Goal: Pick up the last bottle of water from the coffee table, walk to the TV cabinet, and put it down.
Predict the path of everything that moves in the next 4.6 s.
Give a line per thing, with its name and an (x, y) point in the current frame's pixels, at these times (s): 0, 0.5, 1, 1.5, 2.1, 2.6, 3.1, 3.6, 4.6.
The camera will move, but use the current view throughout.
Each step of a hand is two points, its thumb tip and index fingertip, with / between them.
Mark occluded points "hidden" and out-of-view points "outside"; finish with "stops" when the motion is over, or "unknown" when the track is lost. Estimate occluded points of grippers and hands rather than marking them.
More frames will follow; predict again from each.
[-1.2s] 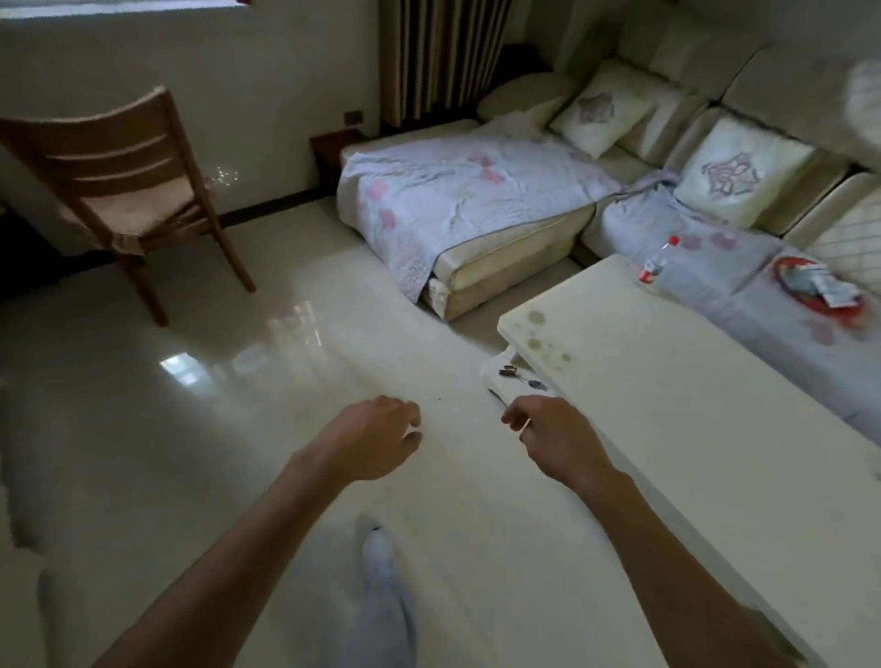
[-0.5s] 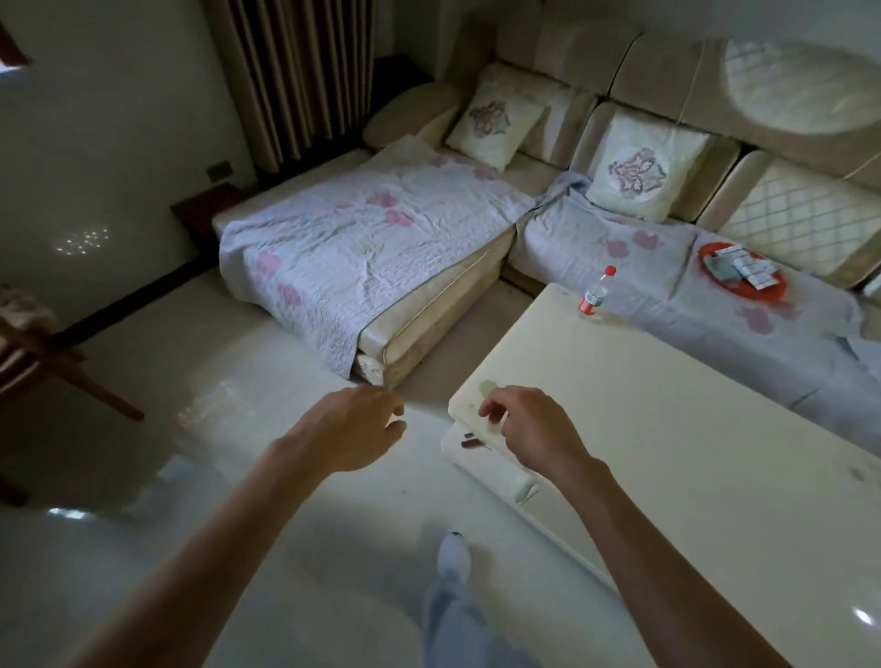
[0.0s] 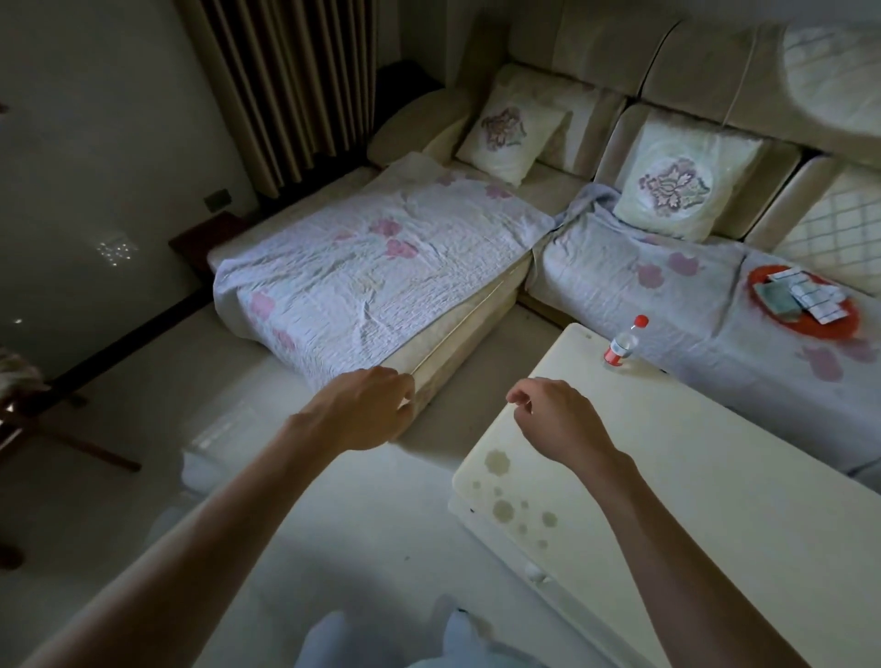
clear water bottle with red cap: (625, 343) (625, 343) (625, 343) (625, 343) (625, 343) (625, 343) (629, 334) (687, 311) outside
left hand: (411, 398)/(408, 396) (407, 270)/(404, 275) (443, 220)/(440, 229) (523, 200)/(516, 209) (600, 227)/(599, 235) (630, 264)/(632, 270) (619, 262)/(616, 269) (668, 288)/(686, 295) outside
right hand: (521, 399)/(513, 397) (491, 296)/(489, 295) (514, 267)/(514, 266) (585, 246)/(585, 247) (631, 279)/(645, 280) (619, 319)/(649, 332) (621, 317)/(644, 329) (682, 266)/(717, 283) outside

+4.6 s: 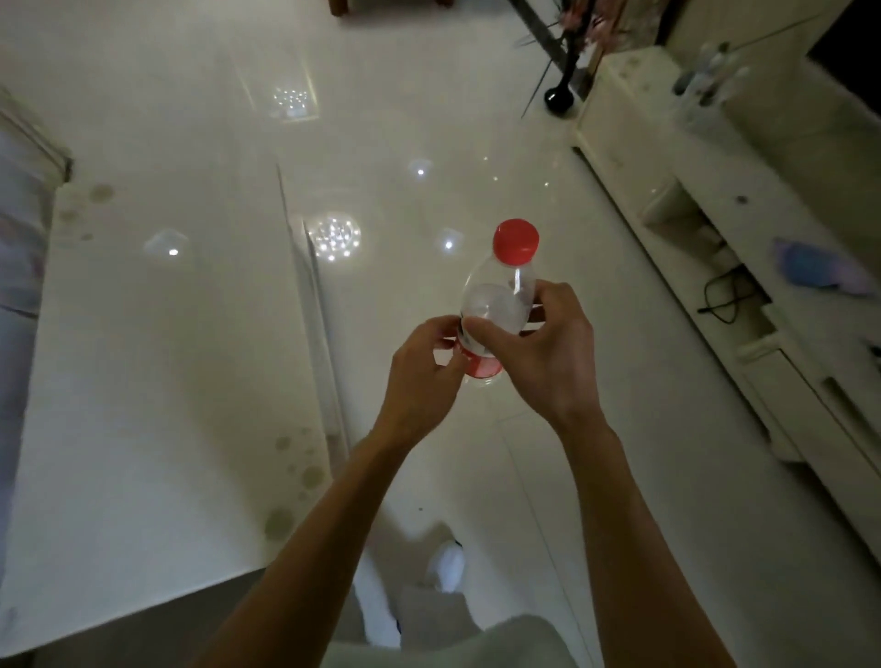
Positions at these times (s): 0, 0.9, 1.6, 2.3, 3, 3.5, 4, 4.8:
clear water bottle with red cap: (496, 303) (563, 71) outside outside outside (743, 49) (717, 90) (718, 86)
left hand: (468, 342)/(464, 322) (528, 95)/(529, 89) outside outside outside (725, 59)/(725, 60) (706, 100)/(706, 96) (696, 105)/(694, 104)
right hand: (465, 321)/(513, 282) (538, 62)/(575, 50) outside outside outside (740, 31)/(753, 41) (714, 77)/(730, 83) (715, 86)/(730, 89)

